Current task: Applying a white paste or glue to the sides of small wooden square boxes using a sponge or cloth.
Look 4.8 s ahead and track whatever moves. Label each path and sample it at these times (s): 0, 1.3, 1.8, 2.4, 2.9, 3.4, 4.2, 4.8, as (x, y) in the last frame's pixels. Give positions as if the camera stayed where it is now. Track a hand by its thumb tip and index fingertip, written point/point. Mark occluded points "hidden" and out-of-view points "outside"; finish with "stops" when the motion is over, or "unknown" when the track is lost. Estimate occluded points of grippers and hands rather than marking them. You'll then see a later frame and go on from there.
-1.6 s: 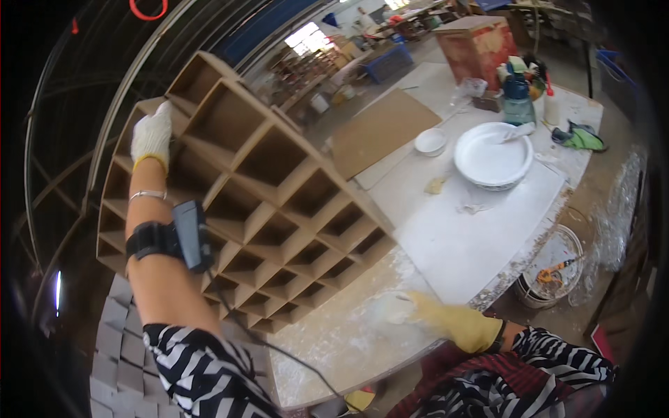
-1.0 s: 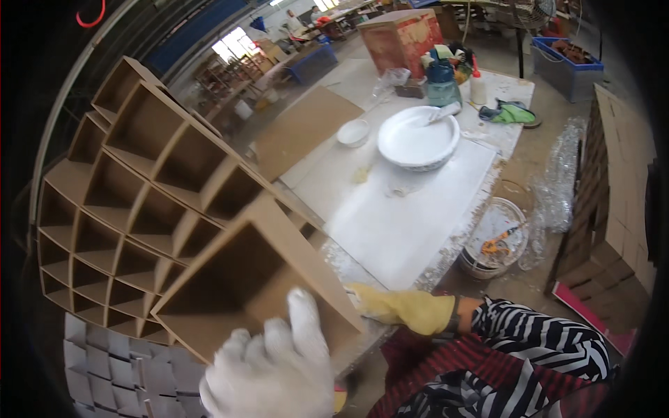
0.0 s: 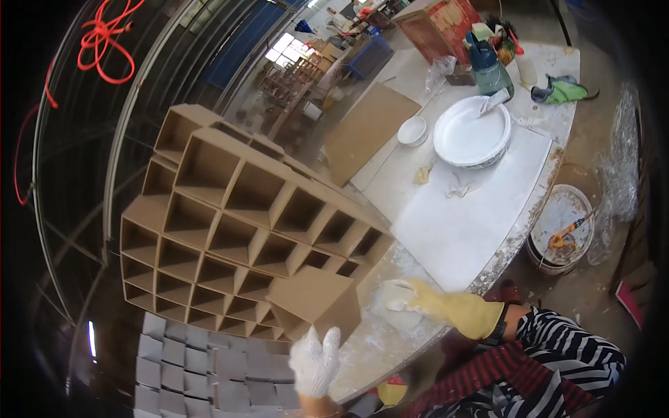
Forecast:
small square wooden box: (315, 304) (383, 311) (396, 307) (413, 307) (421, 306) (413, 298) (405, 300) (415, 299)
white paste-soaked sponge: (395, 302) (384, 294) (364, 289) (370, 301) (379, 306) (397, 312) (400, 327) (367, 293)
left hand: (334, 332)/(324, 322) (375, 339)/(377, 322) (360, 324)/(367, 306) (380, 311)/(384, 291) stops
right hand: (390, 309)/(387, 284) (389, 304)/(381, 272) (364, 294)/(349, 267) (376, 306)/(370, 284) (384, 307)/(376, 288) (416, 310)/(403, 309) (412, 316)/(383, 324) (381, 291)/(369, 280)

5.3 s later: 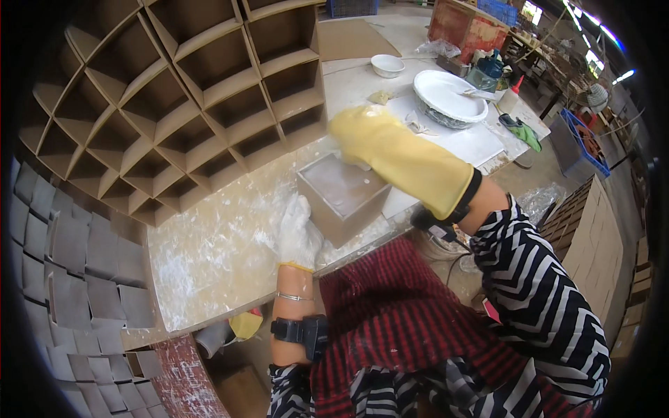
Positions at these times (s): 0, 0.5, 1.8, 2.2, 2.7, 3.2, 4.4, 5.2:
small square wooden box: (343, 199) (341, 195) (340, 203) (329, 210) (319, 218) (324, 213) (345, 212) (338, 204)
white paste-soaked sponge: (347, 155) (366, 152) (388, 145) (451, 101) (448, 103) (473, 94) (308, 175) (350, 215)
left hand: (304, 196)/(308, 183) (300, 197)/(303, 185) (298, 202)/(301, 187) (294, 213)/(295, 197) (283, 221)/(284, 207) (291, 213)/(288, 198) (304, 201)/(304, 187) (305, 201)/(308, 191)
right hand: (360, 155)/(354, 140) (374, 159)/(370, 135) (398, 151)/(378, 130) (452, 103)/(449, 89) (451, 107)/(448, 93) (479, 93)/(463, 88) (329, 185)/(320, 155) (368, 212)/(338, 212)

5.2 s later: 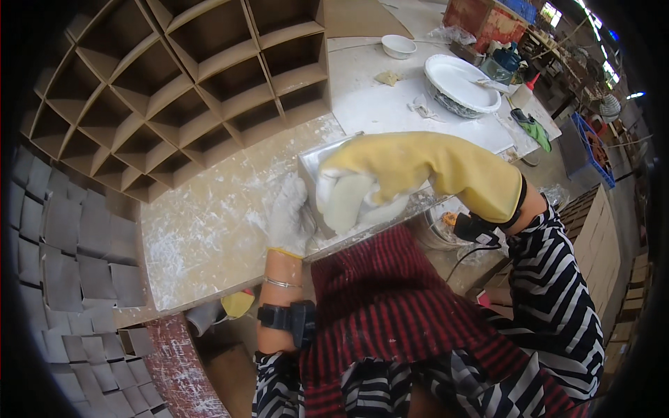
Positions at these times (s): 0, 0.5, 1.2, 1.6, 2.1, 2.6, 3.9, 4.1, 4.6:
small square wooden box: (337, 186) (340, 183) (348, 182) (346, 183) (348, 182) (349, 180) (346, 186) (343, 184) (351, 184)
white paste-soaked sponge: (347, 201) (386, 184) (391, 175) (394, 168) (387, 185) (394, 182) (353, 136) (346, 131) (371, 105)
right hand: (367, 199)/(335, 197) (406, 183)/(378, 175) (412, 176)/(388, 157) (400, 168)/(384, 158) (419, 178)/(403, 173) (421, 172)/(397, 164) (369, 140)/(363, 116) (357, 133)/(357, 111) (380, 121)/(384, 94)

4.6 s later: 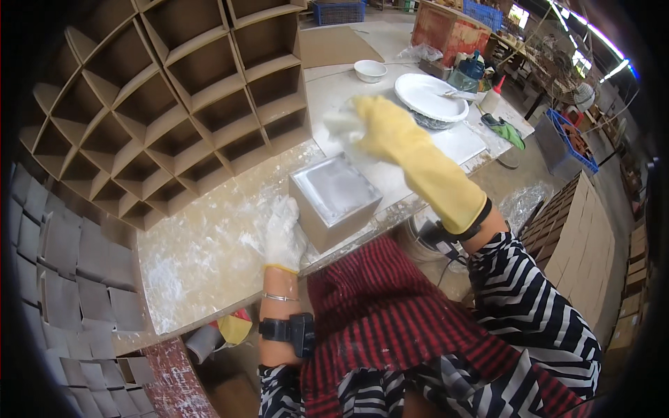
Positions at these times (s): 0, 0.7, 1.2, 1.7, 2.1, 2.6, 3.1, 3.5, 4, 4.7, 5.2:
small square wooden box: (334, 202) (335, 201) (339, 201) (334, 207) (335, 212) (328, 209) (315, 183) (313, 185) (308, 192) stops
white paste-soaked sponge: (345, 125) (336, 157) (351, 163) (325, 184) (309, 176) (354, 169) (416, 159) (359, 142) (335, 170) (288, 226) (256, 204)
left hand: (289, 199)/(293, 190) (289, 200)/(291, 191) (293, 201)/(299, 191) (290, 199)/(295, 191) (287, 201)/(291, 188) (286, 202)/(293, 189) (305, 177)/(303, 136) (338, 215)/(335, 173) (321, 224)/(294, 186) (310, 227)/(291, 208) (310, 227)/(271, 204)
right hand: (354, 139)/(356, 115) (349, 156)/(350, 139) (371, 169)/(366, 148) (333, 185)/(319, 164) (324, 181)/(309, 163) (379, 201)/(340, 177) (429, 154)/(414, 136) (361, 141)/(355, 112) (341, 180)/(348, 157) (308, 225)/(295, 210) (281, 202)/(271, 187)

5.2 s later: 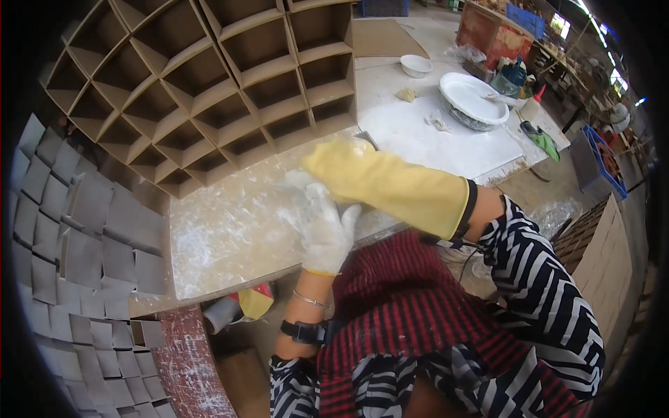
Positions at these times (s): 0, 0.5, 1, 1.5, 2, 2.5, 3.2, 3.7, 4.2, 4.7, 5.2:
small square wooden box: (350, 176) (351, 172) (352, 175) (352, 179) (356, 175) (323, 178) (291, 222) (283, 220) (283, 223) (279, 228) (281, 230)
white paste-soaked sponge: (301, 181) (306, 135) (338, 120) (361, 136) (428, 161) (450, 179) (435, 175) (395, 223) (394, 216) (396, 220) (375, 221)
left hand: (350, 210)/(315, 183) (345, 209)/(331, 180) (344, 204)/(334, 182) (340, 205)/(329, 183) (357, 167)/(349, 168) (332, 172)/(329, 174) (262, 249)/(270, 233) (263, 248)/(266, 232) (263, 249)/(264, 233) (261, 250)/(259, 232) (260, 251)/(257, 233)
right hand: (326, 181)/(318, 166) (309, 146)/(313, 138) (338, 123)/(337, 112) (360, 136)/(367, 126) (437, 149)/(420, 137) (461, 168)/(444, 155) (435, 185)/(439, 140) (407, 233)/(396, 200) (409, 224)/(392, 196) (401, 233)/(381, 200) (379, 227)/(380, 217)

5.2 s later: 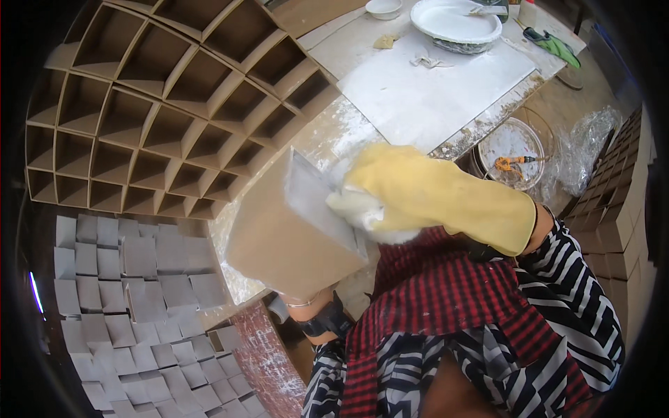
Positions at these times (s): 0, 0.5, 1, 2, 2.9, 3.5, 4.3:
small square wooden box: (293, 228) (296, 242) (291, 244) (310, 184) (341, 177) (325, 170) (319, 168)
white paste-soaked sponge: (358, 207) (352, 200) (369, 253) (348, 138) (296, 109) (331, 232) (321, 206)
left hand: (277, 254)/(274, 236) (279, 268)/(274, 249) (276, 270)/(271, 250) (293, 196)/(286, 180) (297, 180)/(312, 162) (296, 190)/(306, 175) (312, 183)/(312, 166)
right hand: (362, 213)/(364, 200) (364, 203)/(358, 188) (378, 262)/(349, 243) (358, 170)/(327, 137) (301, 121)/(272, 94) (348, 230)/(314, 223) (332, 196)/(306, 189)

